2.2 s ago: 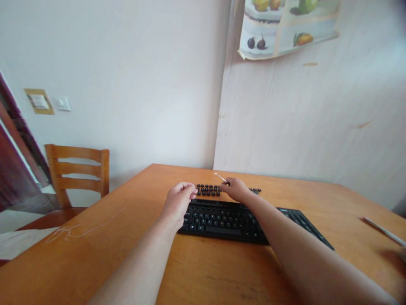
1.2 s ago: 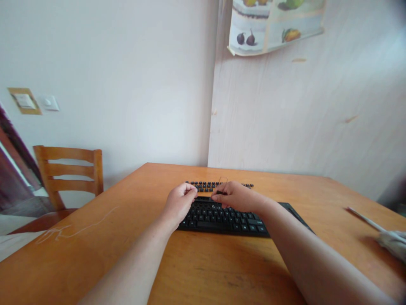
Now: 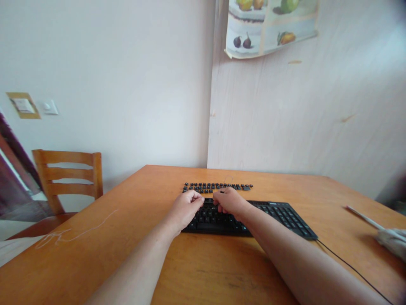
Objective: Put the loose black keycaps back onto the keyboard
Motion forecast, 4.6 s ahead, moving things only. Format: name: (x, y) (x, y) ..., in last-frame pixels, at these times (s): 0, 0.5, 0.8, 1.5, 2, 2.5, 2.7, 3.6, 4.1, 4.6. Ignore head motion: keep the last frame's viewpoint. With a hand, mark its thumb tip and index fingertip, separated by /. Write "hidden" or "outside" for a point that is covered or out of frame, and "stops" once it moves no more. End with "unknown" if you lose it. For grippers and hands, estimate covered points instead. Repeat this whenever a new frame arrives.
wire keycap puller with black handle: (221, 191) (224, 183) (222, 185) (221, 183) (215, 192) (226, 183) (224, 184) (222, 185) (230, 181) (226, 196)
black keycap: hidden (208, 197) (206, 196) (203, 194) (203, 193) (220, 189) (218, 190) (217, 191) stops
left hand: (205, 199)/(204, 203) (207, 196)/(207, 196) (206, 196)/(204, 196) (200, 195)/(200, 192) (201, 194)/(199, 191) (191, 185)/(190, 187) (190, 185)/(189, 187) (190, 185)/(189, 188) (195, 188)/(195, 192) (198, 190)/(197, 194)
right hand: (214, 197)/(216, 202) (213, 186)/(213, 192) (209, 185)/(211, 192) (212, 182)/(213, 190) (207, 195)/(206, 195) (222, 190)/(223, 189) (221, 191)/(221, 190) (219, 190)/(219, 190) (224, 177)/(223, 189) (220, 202)/(217, 204)

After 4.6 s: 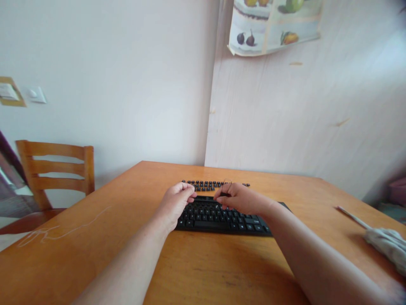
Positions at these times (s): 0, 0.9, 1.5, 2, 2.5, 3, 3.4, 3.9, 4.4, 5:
wire keycap puller with black handle: (224, 194) (223, 193) (229, 184) (225, 186) (218, 193) (225, 187) (215, 199) (213, 198) (220, 197) (221, 190)
black keycap: hidden hidden (211, 198) (208, 199) (205, 197) hidden hidden hidden (208, 195) (204, 193)
left hand: (196, 188)/(195, 191) (201, 192)/(200, 195) (205, 193)/(204, 195) (208, 198)/(205, 195) (206, 196)/(205, 192) (199, 192)/(197, 189) (195, 191)/(196, 190) (199, 192)/(198, 192) (209, 195)/(210, 190) (206, 194)/(206, 190)
right hand: (218, 201)/(215, 202) (214, 198)/(217, 205) (217, 188)/(219, 193) (213, 184)/(213, 192) (209, 196)/(207, 196) (217, 191)/(216, 195) (211, 205)/(209, 207) (207, 201)/(211, 208) (211, 190)/(213, 197) (207, 192)/(208, 193)

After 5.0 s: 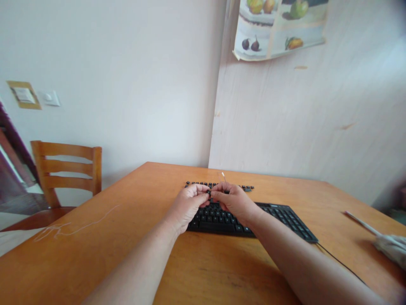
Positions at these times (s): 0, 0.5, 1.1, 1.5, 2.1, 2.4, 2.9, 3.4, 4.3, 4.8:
black keycap: (209, 194) (210, 194) (209, 195) (215, 190) (224, 190) (223, 191) (222, 191) hidden hidden hidden
left hand: (212, 195)/(211, 191) (210, 194)/(210, 192) (210, 194)/(209, 195) (208, 192)/(206, 191) (190, 180)/(189, 182) (191, 181)/(190, 183) (192, 182)/(191, 184) (194, 183)/(193, 185) stops
right hand: (212, 194)/(213, 194) (212, 193)/(213, 194) (213, 198)/(216, 201) (219, 189)/(222, 193) (226, 191)/(227, 192) (226, 192)/(227, 194) (225, 192)/(224, 194) (220, 189)/(219, 192) (219, 191)/(220, 193) (226, 191)/(223, 191)

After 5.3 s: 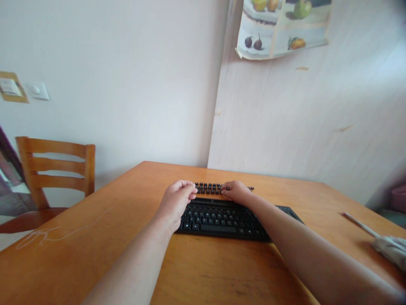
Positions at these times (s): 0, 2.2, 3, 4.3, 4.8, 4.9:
wire keycap puller with black handle: (228, 188) (256, 173) (233, 192) (234, 193) (243, 183) (243, 183)
left hand: (197, 185)/(195, 188) (210, 173)/(220, 177) (217, 187)/(214, 193) (218, 193)/(217, 201) (221, 192)/(221, 193) (225, 193)/(224, 191)
right hand: (225, 193)/(224, 194) (246, 175)/(248, 180) (228, 196)/(232, 202) (228, 198)/(231, 204) (234, 185)/(236, 189) (234, 185)/(236, 189)

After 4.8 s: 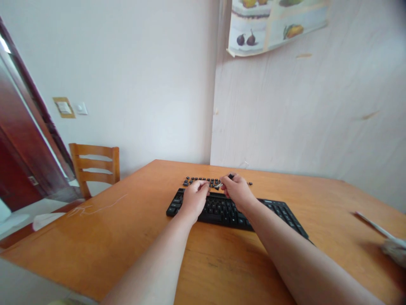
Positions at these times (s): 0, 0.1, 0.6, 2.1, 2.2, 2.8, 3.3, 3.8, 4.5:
wire keycap puller with black handle: (230, 177) (229, 176) (231, 174) (229, 181) (230, 181) (228, 181) (236, 173) (230, 189) (229, 190)
right hand: (221, 179)/(224, 182) (220, 178)/(222, 182) (222, 174)/(222, 180) (226, 187)/(226, 186) (226, 188)/(226, 187) (224, 188)/(225, 187) (231, 171)/(229, 180) (222, 195)/(222, 196) (219, 193)/(225, 200)

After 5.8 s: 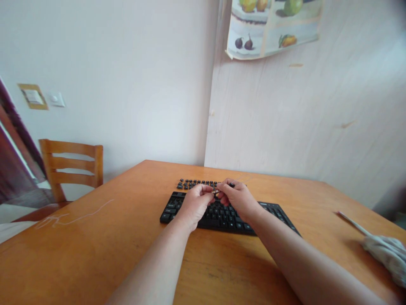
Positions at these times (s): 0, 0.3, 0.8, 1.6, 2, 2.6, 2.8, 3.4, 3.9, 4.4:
wire keycap puller with black handle: (231, 185) (235, 182) (224, 190) (235, 180) (231, 186) (227, 185) (227, 186) (235, 173) (235, 186) (235, 192)
black keycap: (215, 194) (213, 193) (212, 190) (224, 184) (224, 189) (223, 190) (223, 190) (222, 189) hidden hidden
left hand: (215, 194)/(214, 190) (213, 194)/(212, 189) (213, 193)/(211, 189) (205, 188)/(204, 187) (198, 184)/(197, 184) (195, 182)/(196, 184) (196, 182)/(196, 184) (197, 182)/(196, 184) (200, 184)/(199, 186) (208, 188)/(208, 191)
right hand: (219, 185)/(221, 192) (225, 179)/(225, 188) (216, 194)/(215, 192) (226, 186)/(227, 186) (227, 191)/(227, 191) (225, 191)/(225, 191) (226, 191)/(225, 191) (230, 176)/(228, 181) (232, 179)/(230, 188) (226, 196)/(225, 199)

